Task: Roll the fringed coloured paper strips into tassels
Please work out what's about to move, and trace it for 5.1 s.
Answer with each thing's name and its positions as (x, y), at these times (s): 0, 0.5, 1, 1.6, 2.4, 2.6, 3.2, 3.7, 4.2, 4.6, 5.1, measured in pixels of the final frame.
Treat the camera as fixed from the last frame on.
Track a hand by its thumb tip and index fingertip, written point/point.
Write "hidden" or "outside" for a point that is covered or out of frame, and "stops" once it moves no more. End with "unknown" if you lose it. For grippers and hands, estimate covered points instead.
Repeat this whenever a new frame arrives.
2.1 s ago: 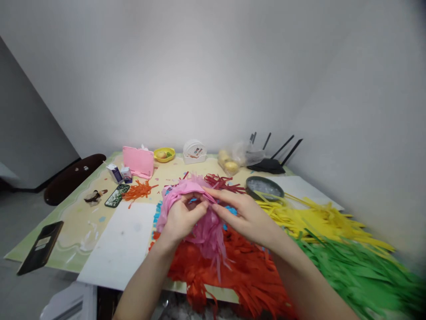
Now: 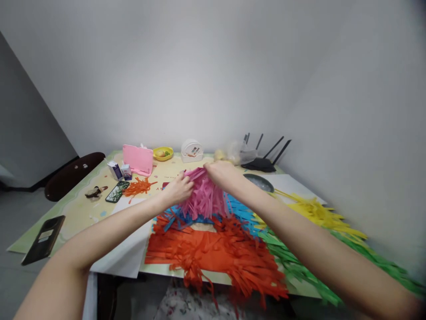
pink fringed paper stack: (203, 193) (201, 193) (197, 190) (189, 178) (199, 161) (200, 160) (200, 154) (197, 154) (195, 172) stops
left hand: (189, 191)/(191, 192) (178, 206)/(165, 205) (191, 173)/(195, 169) (184, 163)/(188, 166) (194, 161)/(194, 158) (195, 160)/(197, 159) (197, 156)/(200, 156) (186, 157)/(188, 155) (182, 173)/(184, 167) (193, 175)/(195, 172) (202, 214)/(205, 214)

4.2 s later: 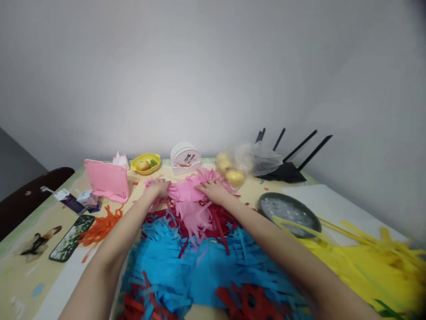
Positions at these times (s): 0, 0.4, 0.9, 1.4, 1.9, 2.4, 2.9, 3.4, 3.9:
left hand: (168, 197)/(172, 186) (185, 200)/(188, 193) outside (205, 300)/(205, 290) outside outside outside outside outside
right hand: (206, 190)/(197, 187) (212, 196)/(204, 187) (284, 294)/(262, 272) outside outside outside outside outside outside

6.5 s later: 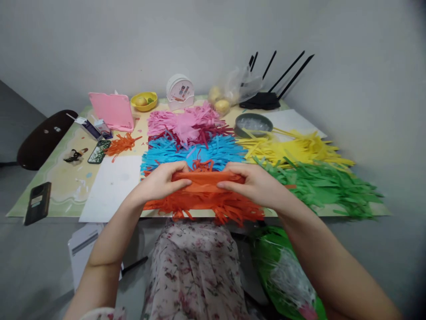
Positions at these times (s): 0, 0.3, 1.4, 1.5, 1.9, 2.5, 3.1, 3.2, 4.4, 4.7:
orange fringed paper sheet: (205, 182) (205, 181) (203, 182) (202, 182) (199, 180) (199, 182) (199, 182) (200, 182) (198, 191) (198, 191)
left hand: (192, 181)/(184, 184) (191, 179)/(187, 183) (192, 181)/(186, 182) (190, 180)/(185, 180) (188, 177)/(185, 177) (190, 182)/(179, 190) (187, 182)/(193, 181) (187, 181)/(193, 182) (189, 193)/(198, 191) (186, 190)/(198, 185)
right hand: (218, 183)/(221, 184) (220, 180)/(221, 183) (215, 181)/(212, 176) (214, 181)/(214, 179) (217, 180)/(213, 179) (214, 183)/(208, 180) (213, 185)/(207, 182) (213, 185)/(207, 182) (200, 198)/(197, 203) (199, 190)/(196, 196)

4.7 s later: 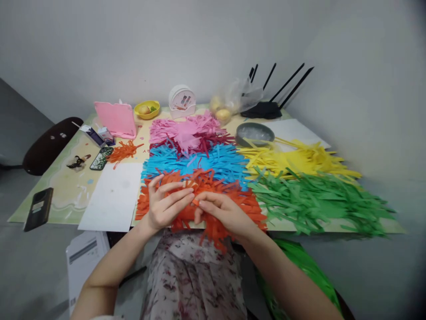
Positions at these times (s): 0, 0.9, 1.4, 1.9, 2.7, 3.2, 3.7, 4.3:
orange fringed paper sheet: (197, 204) (183, 172) (193, 168) (185, 172) (195, 182) (189, 197) (190, 204) (189, 204)
left hand: (185, 202)/(197, 198) (174, 169)/(177, 169) (190, 170)/(190, 174) (183, 171)/(183, 175) (192, 187)/(193, 188) (188, 199)/(191, 202) (192, 201)/(190, 202) (190, 202)/(190, 200)
right hand: (198, 203)/(195, 209) (238, 131)/(234, 133) (239, 134)/(242, 131) (244, 129)/(247, 130) (198, 186)/(199, 185) (194, 196)/(193, 199) stops

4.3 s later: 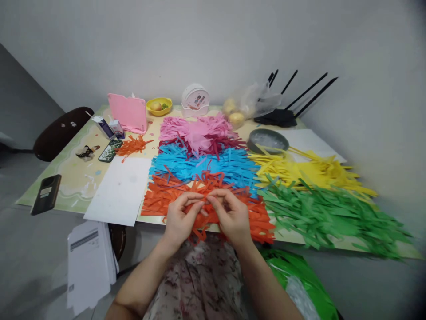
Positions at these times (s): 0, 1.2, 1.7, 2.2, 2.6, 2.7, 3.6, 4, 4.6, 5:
orange fringed paper sheet: (204, 204) (167, 203) (105, 195) (112, 189) stops
left hand: (203, 201)/(202, 200) (152, 190)/(153, 192) (125, 185)/(127, 186) (186, 176)/(187, 176) (192, 185)/(194, 178) (190, 185)/(193, 177) (199, 175)/(201, 174) (205, 182)/(204, 173) stops
right hand: (208, 198)/(207, 200) (202, 200)/(198, 200) (213, 195)/(211, 195) (204, 185)/(200, 178) (237, 192)/(232, 184) (207, 200)/(199, 192) (206, 177)/(200, 168) (242, 177)/(238, 170) (215, 175)/(213, 178) (213, 176)/(214, 176)

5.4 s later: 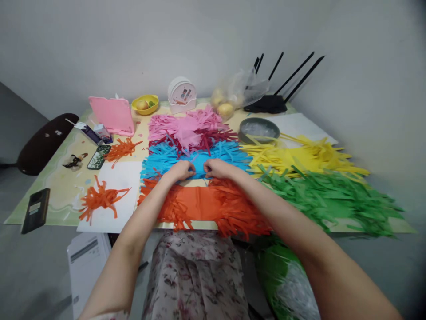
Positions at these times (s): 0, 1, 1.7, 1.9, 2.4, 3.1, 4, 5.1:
blue fringed paper sheet: (199, 165) (91, 118) (197, 194) (204, 192) (207, 196) (206, 201) (205, 191) (206, 194)
left hand: (194, 175)/(194, 173) (59, 117)/(63, 108) (177, 194)/(188, 187) (176, 188)/(185, 183) (177, 191)/(188, 198) (198, 196)/(184, 201) (189, 187)/(190, 183) (190, 189)/(185, 189)
right hand: (207, 176)/(207, 174) (212, 156)/(210, 149) (218, 193)/(204, 184) (233, 190)/(217, 181) (239, 190)/(225, 195) (240, 199)/(217, 189) (223, 188)/(222, 186) (222, 189)/(222, 190)

